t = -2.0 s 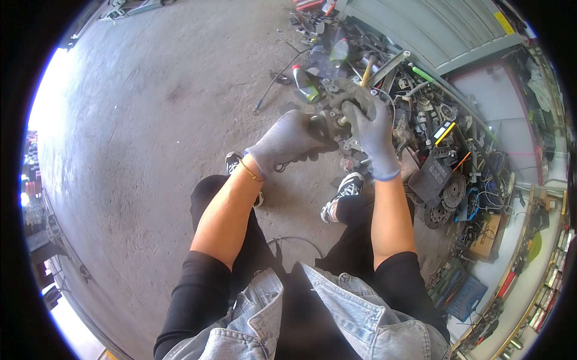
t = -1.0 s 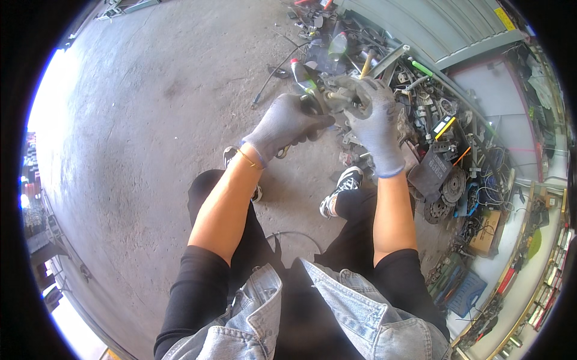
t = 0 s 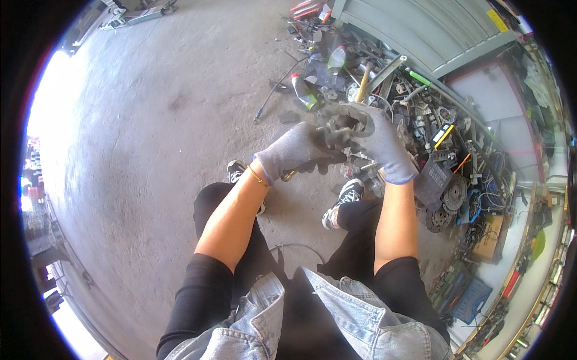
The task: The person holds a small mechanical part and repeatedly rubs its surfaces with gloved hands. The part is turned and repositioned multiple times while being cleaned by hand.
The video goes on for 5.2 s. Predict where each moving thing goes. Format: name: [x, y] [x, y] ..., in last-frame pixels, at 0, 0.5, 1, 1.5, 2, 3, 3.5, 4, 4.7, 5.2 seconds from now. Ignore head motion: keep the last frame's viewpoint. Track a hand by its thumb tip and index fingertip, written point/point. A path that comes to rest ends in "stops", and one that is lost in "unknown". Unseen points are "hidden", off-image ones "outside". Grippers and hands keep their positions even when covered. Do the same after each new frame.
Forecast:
small metal mechanical part: [336, 133] [338, 131] [334, 117] [333, 116] [332, 118] [333, 131] [340, 127] [336, 125] [334, 122] [325, 120]
left hand: [340, 159]/[337, 150] [342, 157]/[334, 149] [336, 140]/[324, 143] [334, 142]/[326, 141] [334, 141]/[326, 140] [339, 154]/[329, 160] [343, 150]/[331, 145] [337, 146]/[325, 149] [339, 144]/[325, 150] [326, 136]/[322, 139]
right hand: [339, 139]/[329, 113] [348, 109]/[341, 92] [344, 124]/[343, 93] [339, 126]/[339, 95] [338, 121]/[341, 94] [344, 141]/[339, 111] [342, 115]/[343, 100] [342, 132]/[338, 105] [348, 127]/[348, 112] [334, 125]/[325, 107]

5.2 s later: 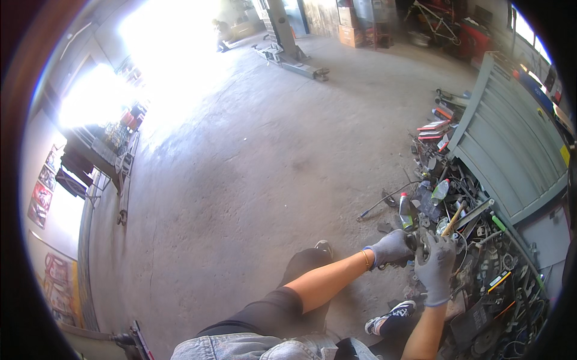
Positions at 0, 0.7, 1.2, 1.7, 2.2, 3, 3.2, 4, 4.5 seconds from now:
small metal mechanical part: [419, 242] [424, 255] [421, 247] [422, 252] [424, 246] [418, 241] [417, 244] [421, 247] [421, 253]
left hand: [414, 254]/[410, 256] [422, 272]/[413, 272] [425, 266]/[421, 267] [420, 271]/[412, 270] [422, 266]/[412, 266] [419, 254]/[412, 256] [416, 256]/[409, 256] [424, 265]/[416, 268] [418, 270]/[411, 268]
right hand: [424, 248]/[424, 232] [426, 262]/[427, 245] [421, 247]/[427, 233] [434, 242]/[437, 228] [436, 239]/[440, 226] [425, 246]/[428, 235] [422, 248]/[423, 236] [422, 246]/[425, 233] [433, 240]/[436, 226]

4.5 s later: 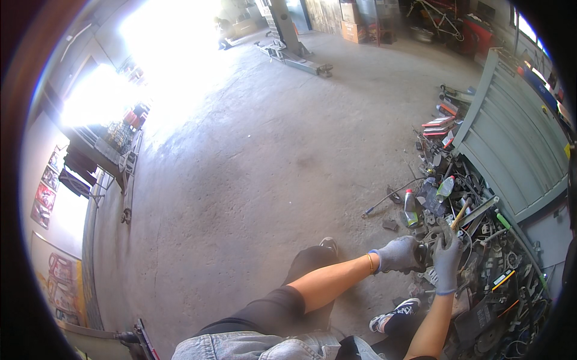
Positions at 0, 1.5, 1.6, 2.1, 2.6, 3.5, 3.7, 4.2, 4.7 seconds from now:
small metal mechanical part: [426, 250] [429, 238] [426, 236] [431, 242] [427, 247] [427, 246] [428, 247] [428, 245] [424, 239]
left hand: [423, 268]/[416, 266] [428, 251]/[421, 253] [429, 247]/[421, 251] [428, 257]/[419, 260] [429, 264]/[424, 265] [422, 267]/[416, 264] [422, 266]/[415, 265] [426, 265]/[418, 265] [424, 252]/[412, 255]
right hand: [438, 238]/[441, 223] [433, 240]/[442, 233] [433, 237]/[441, 234] [440, 249]/[449, 232] [428, 251]/[433, 230] [439, 239]/[440, 225] [434, 245]/[438, 229] [436, 257]/[439, 234] [429, 240]/[436, 229]

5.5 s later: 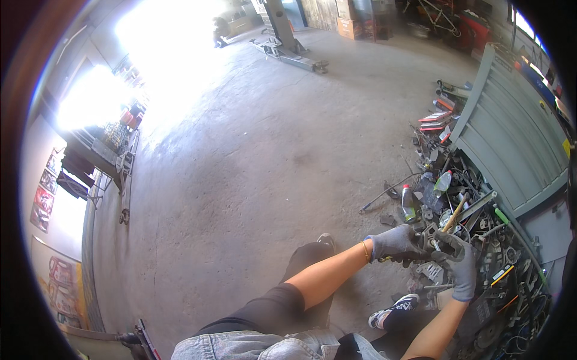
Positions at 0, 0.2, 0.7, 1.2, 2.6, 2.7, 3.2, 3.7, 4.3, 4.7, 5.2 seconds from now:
right hand: [433, 256]/[440, 234] [430, 257]/[442, 230] [420, 254]/[426, 234] [431, 242]/[435, 224] [436, 248]/[440, 225] [437, 247]/[440, 225] [428, 237]/[435, 224] [432, 251]/[439, 229] [424, 242]/[427, 229] [434, 236]/[436, 222] [443, 238]/[438, 224]

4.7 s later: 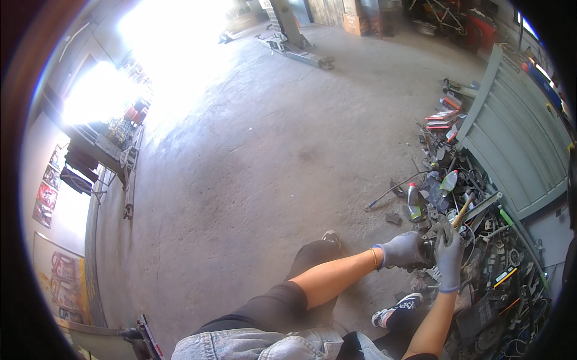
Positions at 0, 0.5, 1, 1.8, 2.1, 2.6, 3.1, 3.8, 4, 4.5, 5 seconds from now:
small metal mechanical part: [429, 246] [430, 239] [430, 240] [425, 248] [422, 243] [427, 245] [427, 237] [423, 232] [423, 234] [428, 252] [428, 243]
left hand: [433, 262]/[421, 264] [433, 254]/[421, 256] [425, 248]/[419, 247] [421, 263]/[421, 257] [424, 262]/[418, 258] [426, 262]/[418, 258] [425, 253]/[414, 254] [419, 243]/[414, 242] [421, 242]/[414, 243] [423, 267]/[418, 267] [428, 263]/[427, 261]
right hand: [440, 236]/[442, 222] [449, 238]/[444, 224] [441, 234]/[440, 224] [430, 255]/[430, 240] [423, 241]/[427, 230] [437, 231]/[435, 216] [427, 246]/[436, 220] [426, 234]/[435, 224] [427, 237]/[434, 223] [430, 268]/[434, 236] [429, 243]/[430, 229]

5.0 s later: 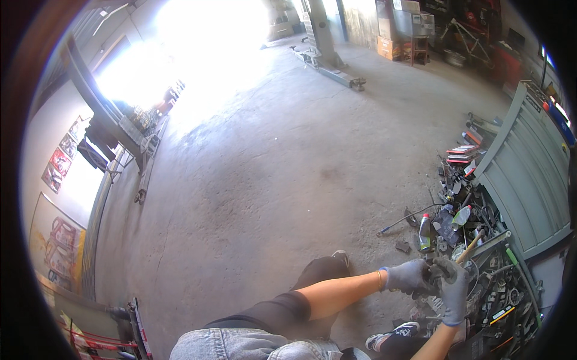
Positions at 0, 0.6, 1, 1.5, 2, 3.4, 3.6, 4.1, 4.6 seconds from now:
left hand: [432, 292]/[430, 290] [431, 294]/[427, 287] [433, 287]/[428, 283] [433, 286]/[426, 281] [431, 287]/[426, 280] [438, 278]/[426, 276] [435, 277]/[424, 276] [432, 271]/[422, 269] [430, 272]/[421, 271]
right hand: [435, 273]/[438, 260] [449, 267]/[452, 255] [456, 269]/[457, 252] [453, 266]/[453, 254] [452, 266]/[451, 254] [444, 275]/[457, 257] [445, 276]/[453, 260] [441, 267]/[445, 258] [436, 270]/[440, 258]

